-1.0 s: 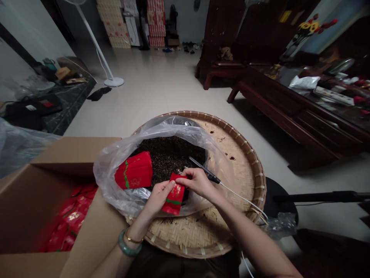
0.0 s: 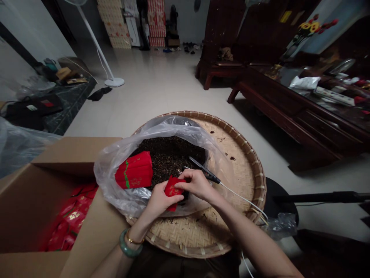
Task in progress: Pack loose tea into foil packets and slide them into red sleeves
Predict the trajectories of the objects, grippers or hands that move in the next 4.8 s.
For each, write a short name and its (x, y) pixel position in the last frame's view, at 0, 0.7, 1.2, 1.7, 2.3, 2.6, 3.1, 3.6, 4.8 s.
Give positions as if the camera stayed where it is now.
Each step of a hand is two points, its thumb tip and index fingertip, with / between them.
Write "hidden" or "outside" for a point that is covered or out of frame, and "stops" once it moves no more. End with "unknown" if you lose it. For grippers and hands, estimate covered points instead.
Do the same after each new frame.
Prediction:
red tea packet with green stripe: (173, 192) (175, 203) (169, 188) (173, 192) (173, 192) (173, 190) (173, 186) (176, 177) hidden
black corded heat sealer: (205, 171) (205, 171) (197, 170) (186, 178) (187, 176) (187, 174) (187, 173) (193, 167) (197, 169)
left hand: (183, 198)/(178, 188) (186, 198)/(184, 194) (180, 181)/(177, 180) (185, 189)/(180, 185) (184, 189)/(179, 187) (184, 189)/(179, 187) (183, 188)/(179, 187) (180, 186)/(178, 185) (145, 179)/(145, 170)
right hand: (175, 185)/(177, 185) (167, 185)/(176, 189) (195, 174)/(194, 160) (182, 186)/(178, 172) (183, 180)/(179, 173) (183, 179)/(179, 172) (184, 176)/(181, 170) (188, 168)/(186, 160) (197, 171)/(197, 162)

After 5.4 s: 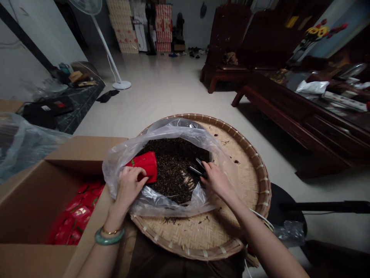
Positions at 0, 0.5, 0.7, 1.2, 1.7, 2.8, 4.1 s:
black corded heat sealer: (202, 171) (211, 173) stops
red tea packet with green stripe: (142, 167) (166, 191) (169, 195) (171, 195) (170, 195) (174, 183) (176, 187)
left hand: (146, 175)/(146, 176) (168, 177)/(165, 176) (172, 178)/(167, 178) (174, 177)/(167, 178) (174, 176)/(167, 178) (178, 187)/(178, 181) (175, 190)/(178, 180)
right hand: (203, 176)/(202, 163) (174, 184)/(171, 167) (177, 182)/(171, 171) (178, 183)/(173, 173) (178, 183)/(173, 174) (184, 184)/(182, 181) (184, 178)/(177, 193)

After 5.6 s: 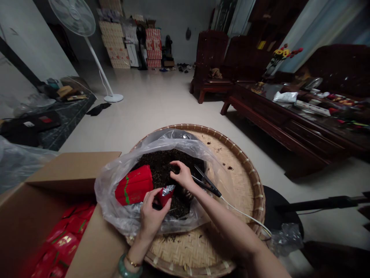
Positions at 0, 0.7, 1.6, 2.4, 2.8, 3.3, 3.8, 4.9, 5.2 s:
red tea packet with green stripe: (165, 196) (165, 196) (166, 197) (172, 199) (171, 199) (171, 200) (170, 200) (174, 205) (172, 205)
left hand: (167, 197)/(162, 190) (168, 198)/(162, 190) (170, 199)/(164, 189) (171, 204)/(171, 190) (171, 203)/(171, 191) (172, 204)/(170, 192) (174, 204)/(170, 193) (178, 209)/(176, 200) (179, 211)/(176, 200)
right hand: (171, 173)/(170, 164) (181, 168)/(173, 167) (189, 176)/(182, 178) (190, 205)/(178, 192) (188, 203)/(178, 195) (184, 201)/(174, 190) (181, 200)/(170, 190) (185, 186)/(181, 182) (172, 202)/(169, 202)

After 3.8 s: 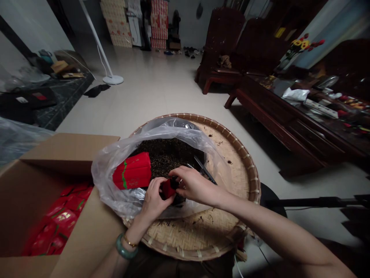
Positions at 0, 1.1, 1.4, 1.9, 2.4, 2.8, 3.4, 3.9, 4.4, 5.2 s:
red tea packet with green stripe: (168, 188) (171, 193) (170, 193) (170, 191) (173, 194) (173, 190) (176, 187) (175, 193) (173, 189) (172, 190)
left hand: (171, 192)/(168, 182) (175, 197)/(174, 188) (176, 199)/(174, 189) (175, 198)/(171, 187) (178, 205)/(174, 194) (177, 201)/(173, 190) (176, 201)/(174, 195) (178, 203)/(173, 203) (176, 206)/(173, 200) (182, 206)/(178, 197)
right hand: (179, 189)/(169, 179) (184, 176)/(181, 172) (169, 190)/(167, 190) (179, 183)/(176, 185) (177, 183)/(176, 187) (178, 187)/(176, 180) (183, 178)/(183, 176) (187, 174)/(185, 179) (180, 182)/(184, 187) (179, 185)/(181, 190)

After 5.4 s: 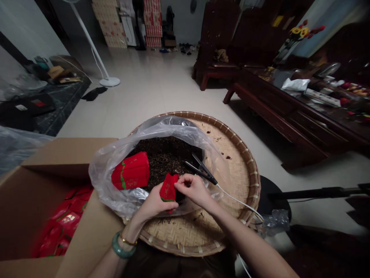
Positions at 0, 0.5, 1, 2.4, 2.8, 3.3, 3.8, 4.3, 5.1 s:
black corded heat sealer: (202, 171) (202, 171) (202, 171) (202, 171) (198, 167) (188, 177) (189, 169) (188, 175) (203, 171)
red tea packet with green stripe: (169, 190) (168, 188) (168, 189) (169, 193) (171, 188) (171, 189) (174, 187) stops
left hand: (178, 204)/(175, 188) (178, 203)/(175, 188) (178, 204)/(176, 187) (180, 190)/(177, 183) (180, 186)/(179, 180) (181, 189)/(180, 183) (181, 190)/(179, 186) (182, 189)/(180, 186) (183, 190)/(180, 189)
right hand: (175, 184)/(178, 189) (174, 187)/(177, 189) (176, 187)/(177, 191) (173, 180)/(175, 182) (194, 170)/(196, 156) (189, 187)/(183, 169) (186, 178)/(184, 164) (185, 179)/(181, 172) (181, 170)/(180, 167)

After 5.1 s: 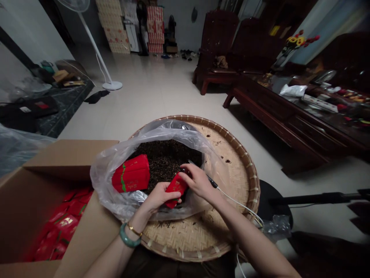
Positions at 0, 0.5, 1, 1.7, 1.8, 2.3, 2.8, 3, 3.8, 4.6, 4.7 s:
black corded heat sealer: (203, 175) (195, 175) (201, 174) stops
red tea packet with green stripe: hidden hidden (133, 172) (158, 195) (161, 196) (163, 198) (172, 201) (173, 201) (172, 177) (171, 186) (171, 190)
left hand: (183, 194)/(180, 192) (173, 189)/(175, 185) (140, 182)/(141, 175) (161, 183)/(155, 185) (166, 183)/(161, 185) (167, 183)/(162, 186) (177, 190)/(171, 190) (178, 189)/(174, 189) (170, 180)/(175, 182) (160, 179)/(169, 177) (161, 180)/(170, 179)
right hand: (181, 173)/(180, 170) (193, 161)/(184, 166) (188, 167)/(182, 175) (171, 183)/(168, 166) (169, 184)/(164, 169) (172, 186)/(166, 174) (180, 187)/(180, 186) (182, 187)/(181, 188) (181, 179)/(177, 175) (175, 187)/(170, 184) (176, 187)/(167, 189)

